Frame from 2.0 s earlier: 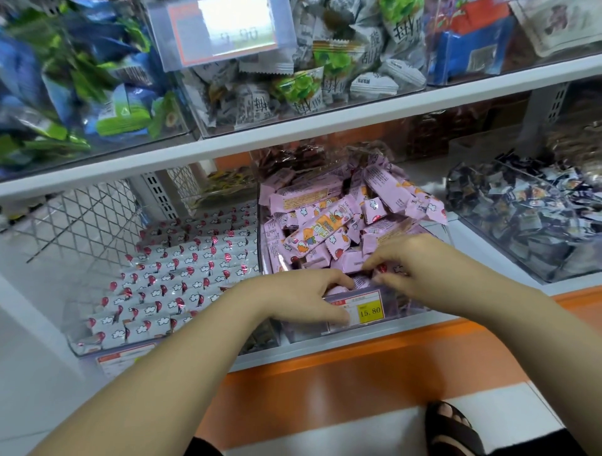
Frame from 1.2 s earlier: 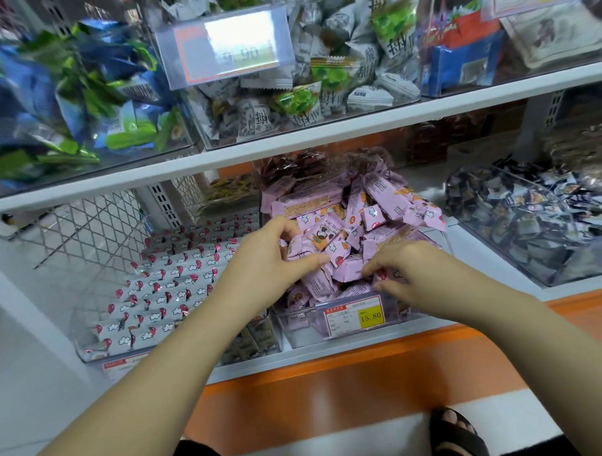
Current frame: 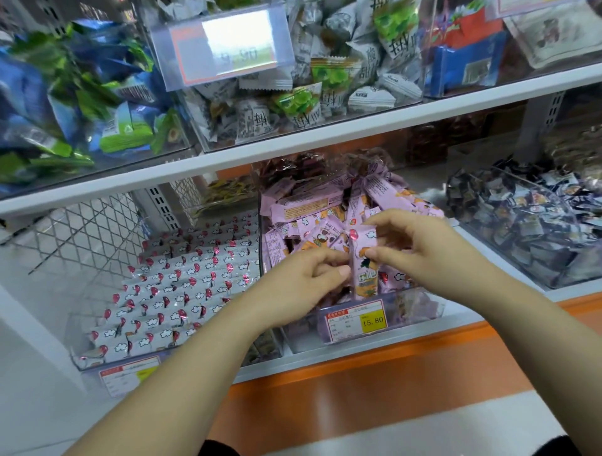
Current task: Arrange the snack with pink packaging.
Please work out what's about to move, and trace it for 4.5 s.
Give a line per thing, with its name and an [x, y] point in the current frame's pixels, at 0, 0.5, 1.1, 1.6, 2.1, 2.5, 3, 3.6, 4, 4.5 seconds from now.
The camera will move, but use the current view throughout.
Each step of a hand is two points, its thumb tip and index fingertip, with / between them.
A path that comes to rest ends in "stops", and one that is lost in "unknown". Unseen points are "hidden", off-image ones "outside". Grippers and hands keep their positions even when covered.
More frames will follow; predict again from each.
pink snack packet: [364, 261] [376, 277] [387, 284] [389, 284] [395, 284] [398, 283] [396, 282] [393, 281] stops
pink snack packet: hidden hidden hidden [362, 266] [364, 279] [383, 286] [364, 290] [379, 284] [362, 290] [369, 290]
left hand: [347, 268]/[356, 263] [370, 251]/[362, 285] [394, 259]/[363, 292] [371, 265]/[348, 288] [375, 285]/[362, 301] [369, 279]/[355, 300] [369, 288]/[359, 283] [378, 277]/[363, 282] [361, 279]/[360, 261] [314, 255]/[294, 223]
right hand: [361, 251]/[356, 228] [390, 268]/[375, 248] [402, 275]/[371, 259] [406, 273]/[377, 254] [401, 277]/[375, 260] [422, 271]/[398, 269] [407, 289]/[357, 273] [428, 285]/[392, 280] [422, 271]/[401, 269] [395, 242]/[413, 199]

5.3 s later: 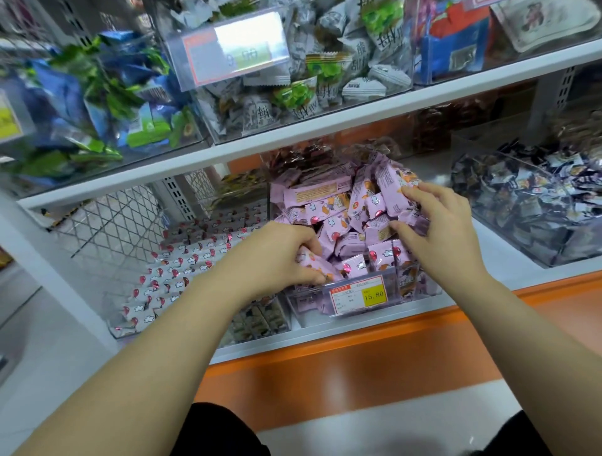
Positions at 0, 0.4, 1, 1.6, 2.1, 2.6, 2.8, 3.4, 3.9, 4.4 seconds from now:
pink snack packet: [318, 266] [345, 269] [344, 268] [344, 269] [344, 269] [344, 269] [344, 269] hidden hidden hidden
pink snack packet: [393, 186] [393, 186] [393, 186] [393, 186] [397, 189] [380, 178] [301, 188] [280, 242] [304, 285] [305, 294]
pink snack packet: hidden hidden hidden hidden [416, 224] [418, 204] [419, 197] [341, 236] [326, 269] [321, 280]
left hand: [329, 276]/[322, 250] [349, 259]/[342, 255] [349, 263]/[338, 266] [336, 236]/[341, 231] [407, 197]/[390, 182] [381, 203]/[371, 175] [330, 222]/[323, 183] [301, 253]/[282, 202] [306, 281]/[302, 256] [301, 277]/[291, 278]
right hand: [393, 223]/[403, 190] [394, 221]/[403, 188] [394, 222]/[402, 188] [404, 213]/[404, 191] [399, 235]/[396, 202] [422, 222]/[421, 190] [428, 216]/[418, 196] [348, 238]/[344, 205] [322, 265]/[312, 243] [321, 266]/[308, 249]

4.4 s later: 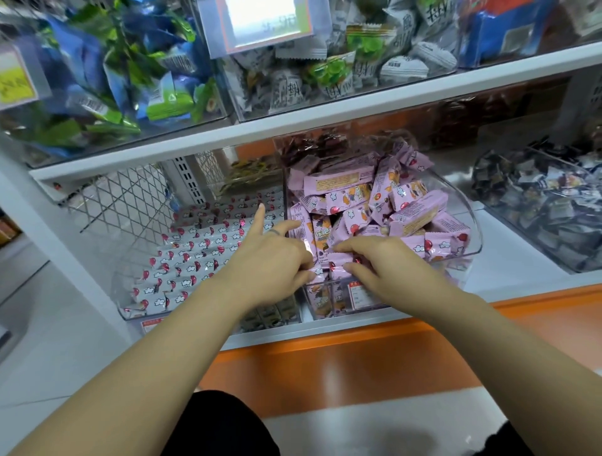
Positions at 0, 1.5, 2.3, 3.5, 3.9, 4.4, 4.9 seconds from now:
pink snack packet: hidden [456, 243] [476, 226] [466, 225] [455, 230] stops
pink snack packet: [419, 212] hidden hidden [408, 221] [322, 212] [310, 214] hidden
left hand: [318, 269]/[306, 269] [454, 237]/[456, 223] [424, 245]/[436, 228] [393, 220]/[403, 208] [306, 205]/[309, 199] [328, 252]/[327, 238] [351, 267]/[339, 221]
right hand: [341, 258]/[326, 240] [462, 240]/[465, 228] [516, 188]/[519, 198] [491, 191]/[487, 195] [472, 196]/[469, 202] stops

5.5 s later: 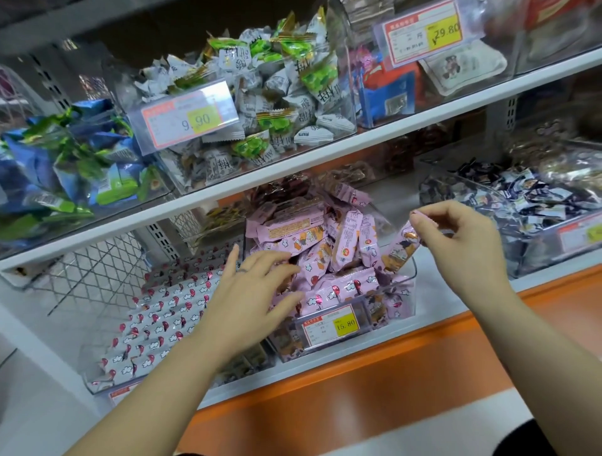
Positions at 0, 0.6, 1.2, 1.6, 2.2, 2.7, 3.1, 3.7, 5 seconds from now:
pink snack packet: [401, 248] [459, 240] [453, 236] [448, 228] [399, 240] [390, 243] [391, 242] [447, 227] [444, 261]
pink snack packet: [297, 243] [297, 243] [297, 243] [293, 242] [287, 240] [245, 220] [288, 214] [298, 220] [298, 220]
left hand: [306, 288]/[304, 265] [403, 267]/[405, 258] [390, 257]/[387, 261] [355, 225]/[350, 229] [246, 224]/[248, 228] [205, 231]/[207, 233] [273, 223]/[275, 220] [392, 258]/[397, 260] [421, 321]/[407, 309]
right hand: [414, 214]/[411, 217] [483, 198]/[476, 201] [477, 196]/[471, 199] [475, 191]/[469, 196] [420, 214]/[417, 220] [408, 218]/[406, 222] [409, 217]/[407, 221] [483, 185]/[479, 189] [445, 221]/[443, 228]

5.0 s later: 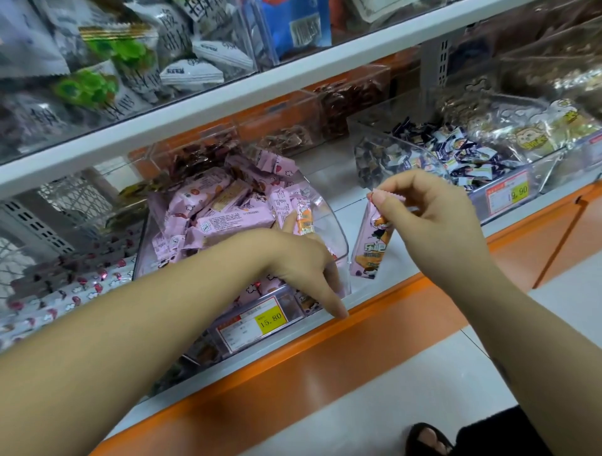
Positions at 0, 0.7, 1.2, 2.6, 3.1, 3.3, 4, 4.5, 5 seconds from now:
pink snack packet: [374, 238] [380, 222] [356, 210] [322, 223] [316, 244] [329, 251] [329, 248] [332, 247] [333, 251]
left hand: [354, 306]/[342, 290] [323, 239]/[333, 238] [317, 237]/[311, 244] [301, 232]/[286, 237] [312, 252]/[300, 244] [328, 239]/[320, 215] [340, 244]/[329, 230] [340, 246]/[321, 249] [339, 245]/[318, 250]
right hand: [374, 189]/[373, 197] [389, 173]/[387, 180] [386, 168]/[381, 167] [309, 184]/[304, 190] [310, 228]/[307, 222] [323, 228]/[309, 222] [330, 246]/[328, 239] [339, 239]/[326, 231] [341, 236]/[327, 232]

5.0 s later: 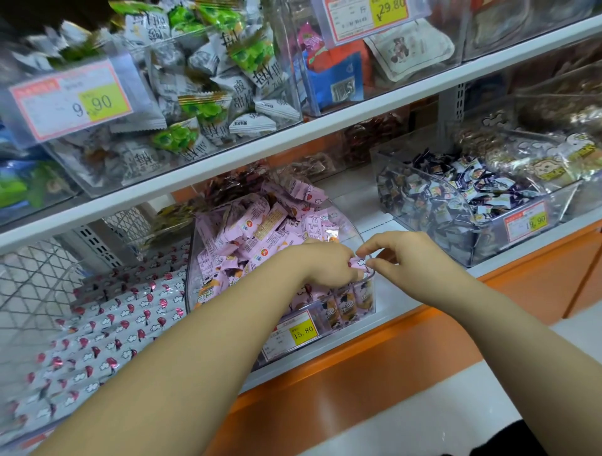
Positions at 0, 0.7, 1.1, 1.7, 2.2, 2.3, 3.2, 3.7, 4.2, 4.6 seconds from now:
pink snack packet: hidden hidden hidden hidden hidden hidden [187, 294] [197, 285] [129, 284] [144, 279]
pink snack packet: hidden hidden hidden hidden hidden hidden [288, 250] [335, 257] [328, 261] hidden
left hand: [366, 266]/[345, 270] [363, 267]/[344, 273] [362, 265]/[341, 277] [356, 268]/[359, 260] [259, 270]/[271, 261] [219, 276]/[235, 266] [190, 296]/[200, 268] [197, 286]/[201, 261] [108, 293]/[114, 263] [131, 284]/[135, 259]
right hand: [368, 257]/[354, 253] [363, 258]/[355, 257] [366, 258]/[355, 257] [361, 269]/[354, 275] [317, 267]/[310, 258] [289, 285]/[282, 270] [312, 250]/[295, 244] [333, 258]/[329, 247] [219, 289]/[213, 274] [251, 298]/[251, 289]

